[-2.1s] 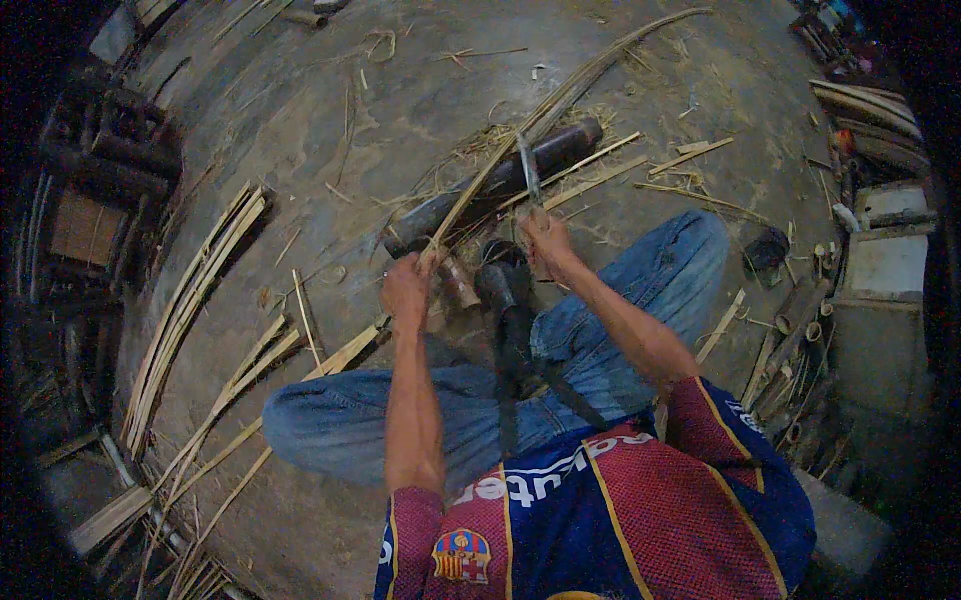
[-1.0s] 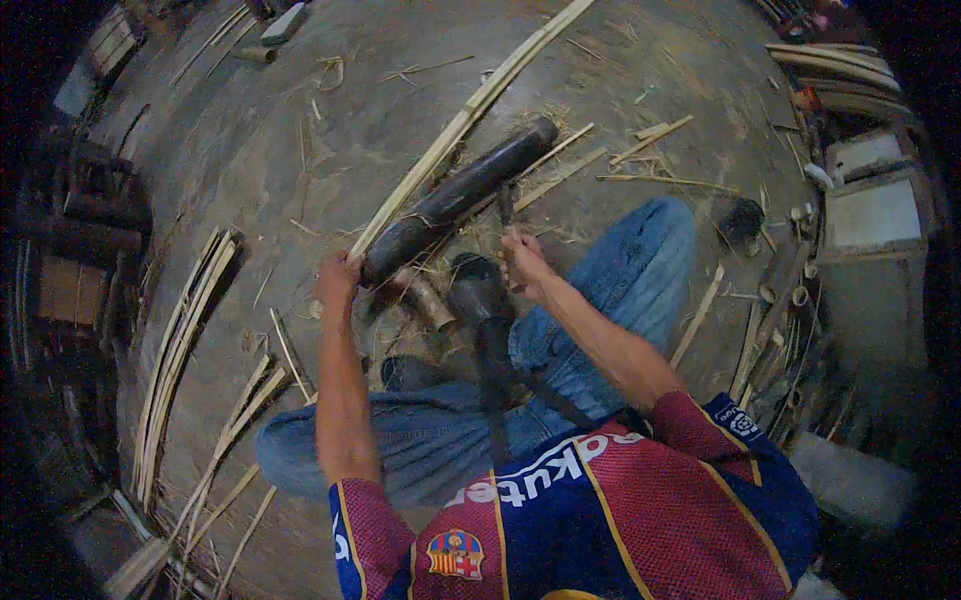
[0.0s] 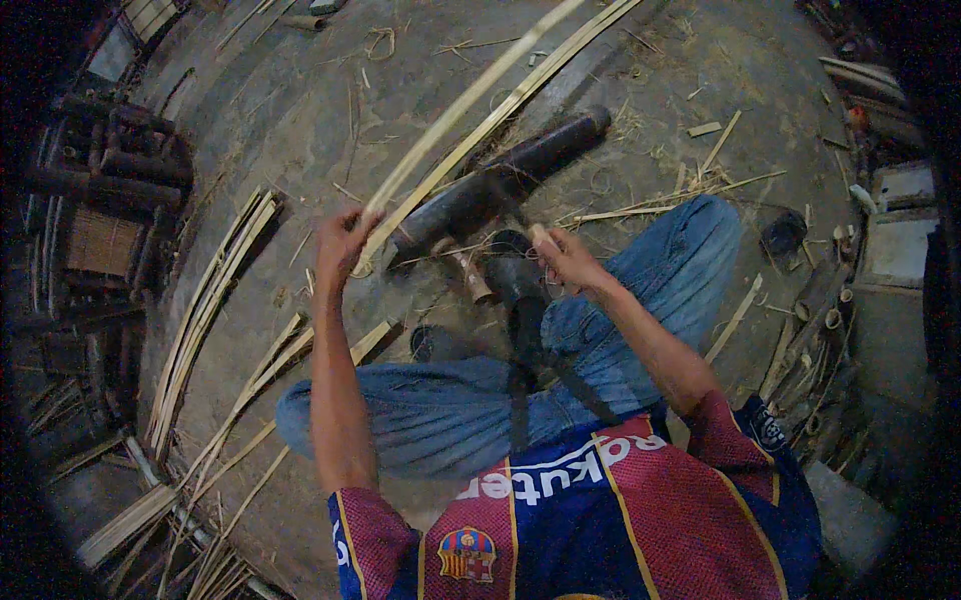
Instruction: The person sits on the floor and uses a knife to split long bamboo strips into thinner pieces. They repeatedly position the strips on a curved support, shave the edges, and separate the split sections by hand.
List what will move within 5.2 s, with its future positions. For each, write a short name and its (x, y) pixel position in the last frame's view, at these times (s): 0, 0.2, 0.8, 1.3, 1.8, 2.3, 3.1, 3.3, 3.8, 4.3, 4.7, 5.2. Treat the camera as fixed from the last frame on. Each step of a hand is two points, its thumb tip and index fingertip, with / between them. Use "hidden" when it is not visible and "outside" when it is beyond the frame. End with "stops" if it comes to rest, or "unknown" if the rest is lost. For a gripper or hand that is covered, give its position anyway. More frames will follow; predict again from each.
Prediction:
knife: (514, 210) (609, 179) (557, 140) (555, 150) (497, 250) (567, 161) (498, 167) (514, 152) (512, 166) (471, 236) (512, 175) (496, 189)
long bamboo strip: (458, 109) (498, 136) (510, 147) (503, 138) (351, 94) (496, 134) (468, 154) (471, 154) (468, 161) (484, 150) (490, 151) (474, 162)
left hand: (378, 214)/(368, 220) (401, 252)/(382, 248) (415, 251)/(411, 267) (399, 251)/(388, 269) (302, 193)/(319, 228) (404, 248)/(393, 269) (370, 286)/(377, 294) (384, 292)/(378, 280) (390, 294)/(380, 285) (393, 297)/(396, 313) (381, 340)/(383, 348) (374, 360)/(378, 365)
right hand: (535, 244)/(536, 241) (591, 202)/(588, 212) (544, 156)/(547, 162) (541, 180)/(553, 182) (521, 269)/(530, 251) (565, 186)/(575, 193) (517, 196)/(537, 207) (531, 192)/(549, 201) (527, 199)/(547, 203) (493, 250)/(518, 251) (526, 212)/(549, 215) (523, 215)/(548, 216)

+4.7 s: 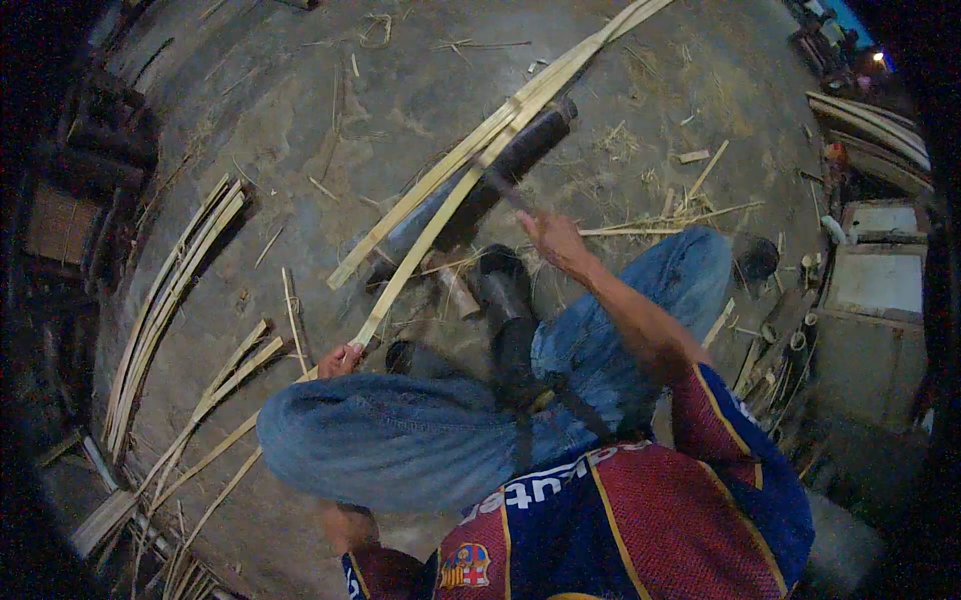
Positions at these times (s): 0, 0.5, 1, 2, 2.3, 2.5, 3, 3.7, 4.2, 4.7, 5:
knife: (506, 190) (486, 203) (544, 169) (452, 246) (442, 250) (515, 183) (499, 202) (518, 179) (537, 163) (579, 161) (535, 159)
long bamboo strip: (483, 162) (466, 172) (469, 186) (517, 164) (492, 166) (488, 168) (493, 173) (497, 175) (507, 160) (519, 155) (492, 167)
left hand: (356, 356)/(358, 364) (349, 377)/(353, 382) (345, 371)/(347, 372) (375, 303)/(375, 321) (346, 318)/(346, 336) (334, 338)/(333, 355) (334, 349)/(332, 355) (330, 376)/(335, 386) (329, 377)/(332, 387) (330, 370)/(334, 380) (351, 332)/(354, 346)
right hand: (518, 232)/(539, 235) (513, 233)/(536, 235) (550, 193)/(565, 203) (477, 270)/(498, 272) (477, 273)/(491, 261) (532, 222)/(549, 222) (521, 224)/(533, 227) (541, 210)/(561, 208) (557, 190)/(573, 201) (578, 179)/(573, 209) (547, 200)/(562, 219)

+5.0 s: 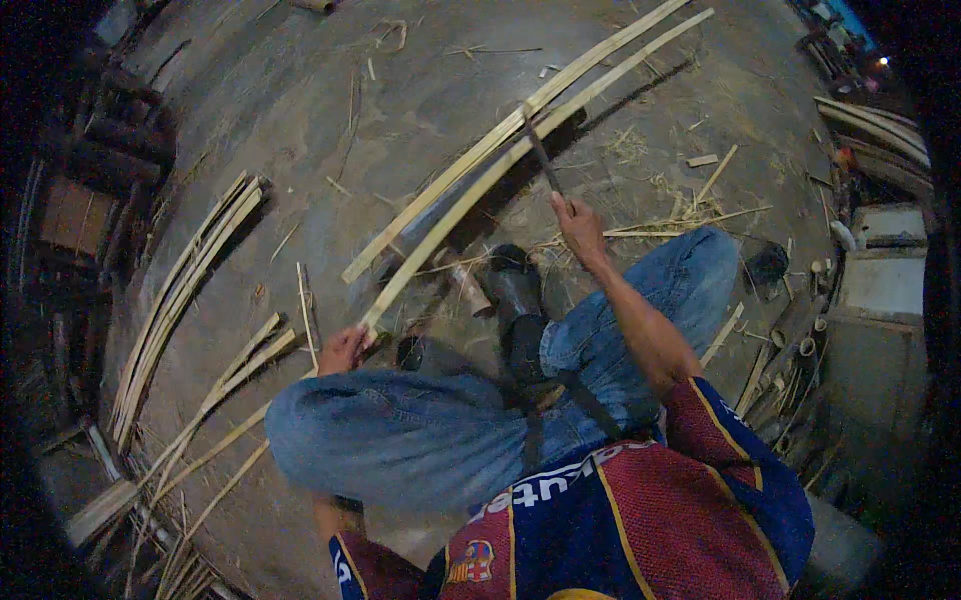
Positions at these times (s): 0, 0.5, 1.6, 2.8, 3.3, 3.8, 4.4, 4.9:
knife: (542, 157) (499, 183) (481, 226) (378, 328) (414, 284) (418, 263) (423, 236) (408, 292)
long bamboo strip: (500, 167) (453, 162) (468, 177) (464, 161) (464, 156) (459, 162) (470, 151) (462, 157)
left hand: (361, 329)/(364, 344) (366, 305)/(369, 328) (364, 355)/(368, 374) (459, 191)/(436, 188) (459, 179)/(445, 175) (454, 178)/(440, 173) (464, 173)/(454, 171) (458, 171)/(450, 173)
right hand: (555, 197)/(570, 217) (506, 223)/(525, 238) (521, 228)/(539, 230) (445, 365)/(441, 355) (460, 320)/(458, 318) (448, 365)/(443, 347) (461, 294)/(465, 290) (455, 324)/(456, 314)

